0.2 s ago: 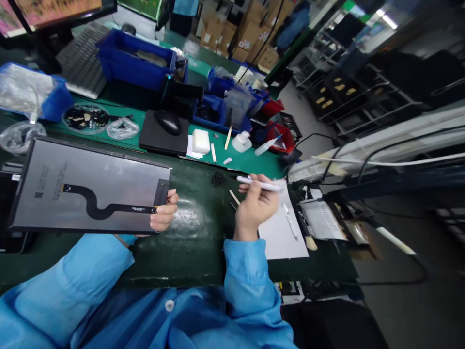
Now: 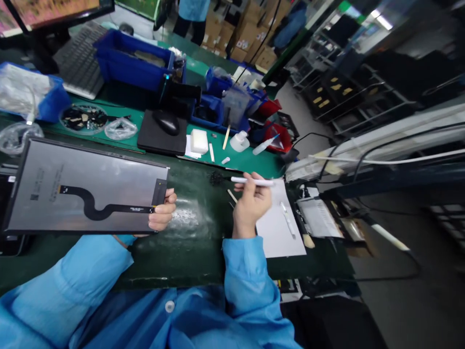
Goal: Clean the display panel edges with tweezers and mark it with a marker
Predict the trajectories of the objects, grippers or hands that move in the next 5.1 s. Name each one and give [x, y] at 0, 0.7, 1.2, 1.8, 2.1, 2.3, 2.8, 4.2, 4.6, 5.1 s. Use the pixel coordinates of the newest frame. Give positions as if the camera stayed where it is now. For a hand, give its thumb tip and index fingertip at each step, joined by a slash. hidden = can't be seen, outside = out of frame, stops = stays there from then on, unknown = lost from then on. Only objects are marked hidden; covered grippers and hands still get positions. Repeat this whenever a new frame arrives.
display panel with black ribbon cable: [89, 189] [101, 186] [101, 186] [94, 190] [91, 192] [92, 192] stops
white marker pen: [251, 181] [265, 190] [270, 191] [253, 183] [251, 180] [250, 179] [258, 180] stops
right hand: [256, 180]/[256, 178] [284, 185]/[268, 184] [291, 188]/[273, 185] [270, 181]/[259, 176] [259, 179]/[256, 175] [251, 179]/[254, 174] [263, 177]/[258, 177] stops

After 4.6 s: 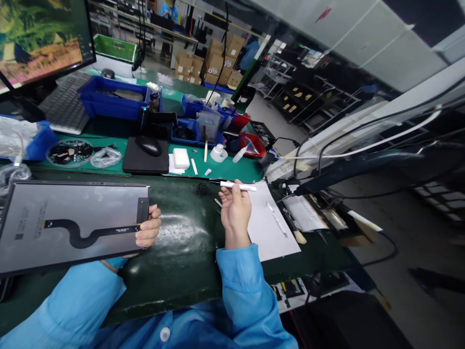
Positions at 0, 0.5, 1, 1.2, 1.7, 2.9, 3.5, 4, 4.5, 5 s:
white marker pen: [235, 185] [234, 185] [238, 185] [239, 185] [241, 184] [236, 187] [272, 193] [257, 188] [243, 184] [306, 205]
right hand: [236, 183]/[236, 182] [237, 181]/[234, 182] [237, 183]/[241, 181] [232, 184]/[239, 180] [238, 183]/[240, 182] [240, 183]/[253, 181] [264, 188]/[290, 194] unknown

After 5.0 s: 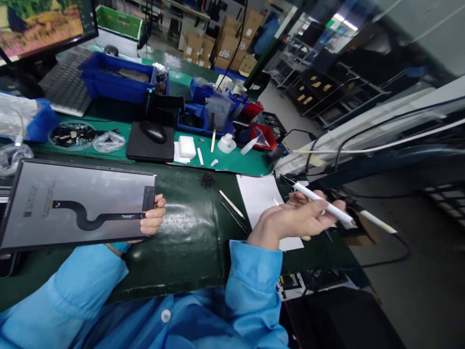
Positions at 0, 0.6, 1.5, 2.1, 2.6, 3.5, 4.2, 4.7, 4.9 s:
white marker pen: [320, 201] [300, 203] [250, 181] [263, 191] [265, 191] [261, 189] [241, 181] [239, 183] [229, 179]
right hand: [316, 197]/[327, 195] [279, 186]/[278, 180] [257, 181]/[256, 178] [246, 181]/[242, 177] [249, 181]/[244, 177] [250, 182]/[243, 179] [240, 177]/[237, 179] [241, 179]/[237, 178] [236, 179]/[232, 179]

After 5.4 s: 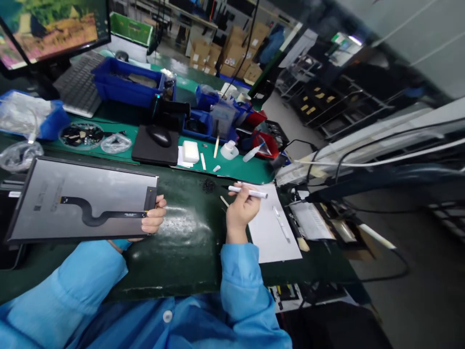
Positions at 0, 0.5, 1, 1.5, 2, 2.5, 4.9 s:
white marker pen: [246, 191] [246, 190] [256, 196] [235, 186] [248, 192] [247, 192] [250, 189]

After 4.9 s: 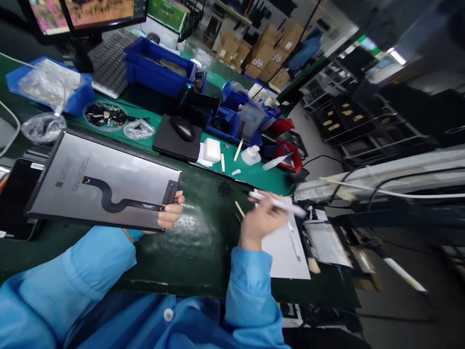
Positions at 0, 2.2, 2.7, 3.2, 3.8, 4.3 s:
display panel with black ribbon cable: [108, 185] [104, 190] stops
white marker pen: [275, 202] [275, 203] [307, 230] [275, 202] [278, 207] [276, 203]
right hand: [268, 195]/[265, 197] [273, 195]/[265, 197] [284, 202]/[270, 198] [277, 198]/[269, 200] stops

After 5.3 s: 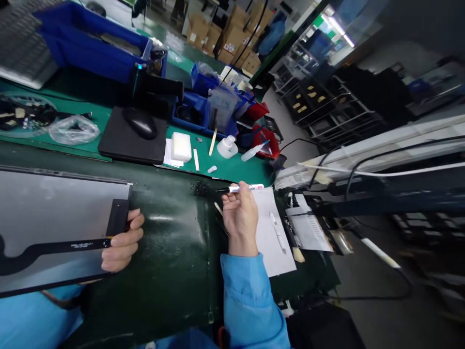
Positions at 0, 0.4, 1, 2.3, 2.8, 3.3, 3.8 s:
display panel with black ribbon cable: [29, 231] [27, 232] [17, 233] [21, 237] [17, 238] [101, 220] hidden
white marker pen: [242, 188] [271, 196] [257, 196] [244, 198] [271, 215] hidden hidden
left hand: [142, 217]/[133, 228] [143, 217]/[132, 227] [140, 218]/[129, 230] [145, 217]/[132, 236] [138, 216]/[126, 245] outside/[10, 168] unknown
right hand: [246, 184]/[240, 184] [256, 188]/[255, 187] [251, 193]/[256, 190] [237, 195]/[238, 194] [264, 207]/[258, 205] unknown

